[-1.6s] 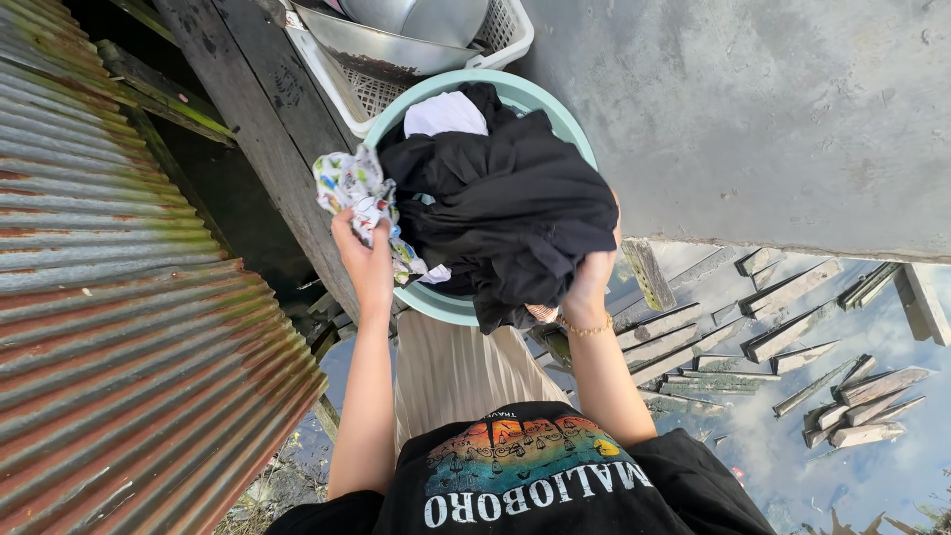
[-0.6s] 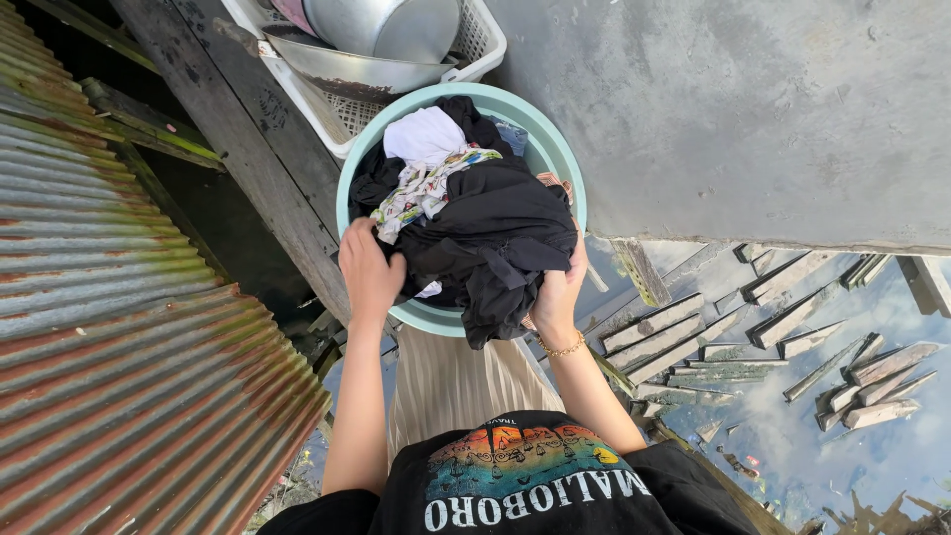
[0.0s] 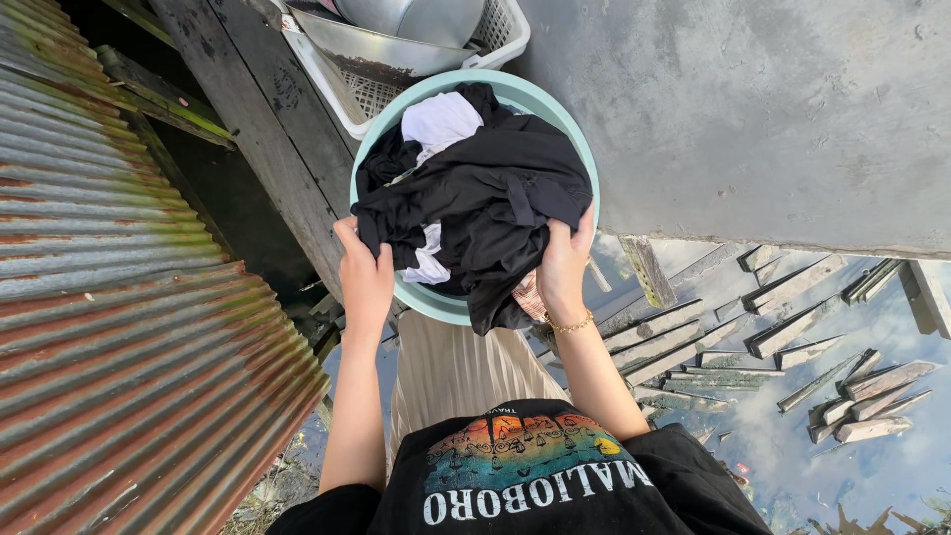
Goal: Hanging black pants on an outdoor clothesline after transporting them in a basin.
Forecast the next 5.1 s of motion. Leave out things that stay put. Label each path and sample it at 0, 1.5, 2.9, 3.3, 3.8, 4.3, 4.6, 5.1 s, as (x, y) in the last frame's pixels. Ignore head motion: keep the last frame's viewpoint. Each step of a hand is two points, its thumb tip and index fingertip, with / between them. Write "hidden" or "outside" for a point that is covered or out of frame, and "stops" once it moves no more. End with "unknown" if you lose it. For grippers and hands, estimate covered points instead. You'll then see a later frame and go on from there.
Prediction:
black pants: (483, 201) (493, 193) (310, 176) (276, 179) (347, 199) (473, 257) (609, 351) outside
left hand: (386, 245)/(362, 222) (502, 267)/(465, 185) (414, 283)/(365, 241) (417, 301)/(381, 257) (388, 364)/(371, 315) (459, 417)/(463, 371) (531, 468)/(550, 429) outside
right hand: (554, 212)/(570, 181) (502, 246)/(506, 206) (545, 232)/(555, 222) (537, 261)/(544, 239) (525, 325)/(534, 278) (627, 386)/(635, 358) (684, 472)/(695, 443) outside

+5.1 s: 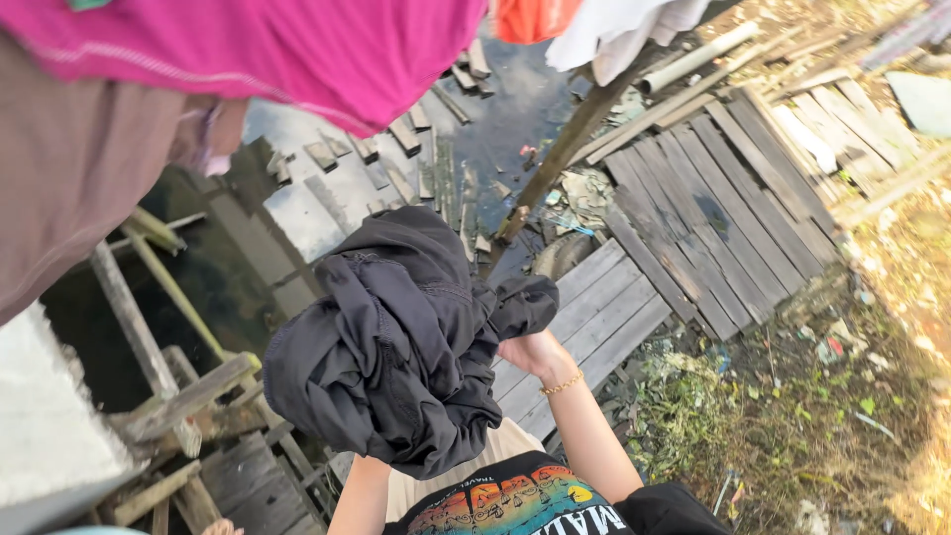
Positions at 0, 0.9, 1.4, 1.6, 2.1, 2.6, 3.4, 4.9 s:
black pants: (398, 339) (642, 335) (784, 308) (815, 299) (877, 247) (912, 188) outside (947, 81)
left hand: (431, 381)/(411, 344) (586, 344)/(610, 317) (728, 300)/(753, 258) (744, 288)/(762, 240) (789, 218)/(768, 212) (807, 185)/(779, 182) outside (938, 54)/(932, 40)
right hand: (507, 302)/(474, 300) (694, 376)/(679, 354) (859, 366)/(843, 344) (900, 369)/(886, 344) outside outside outside outside

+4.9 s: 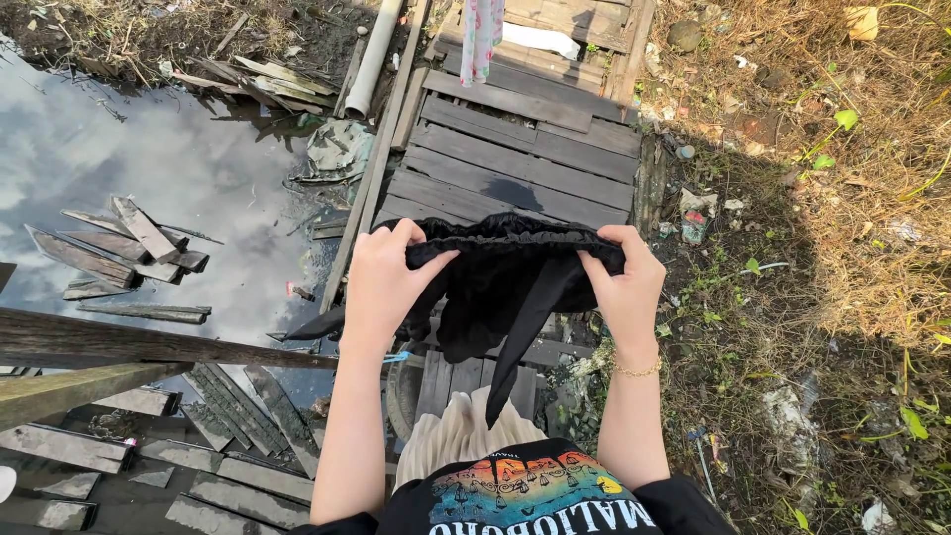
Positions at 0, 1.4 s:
black pants: (498, 275) (751, 95)
left hand: (450, 252)/(424, 237) (674, 67)/(701, 4)
right hand: (578, 252)/(597, 238) (856, 118)/(885, 114)

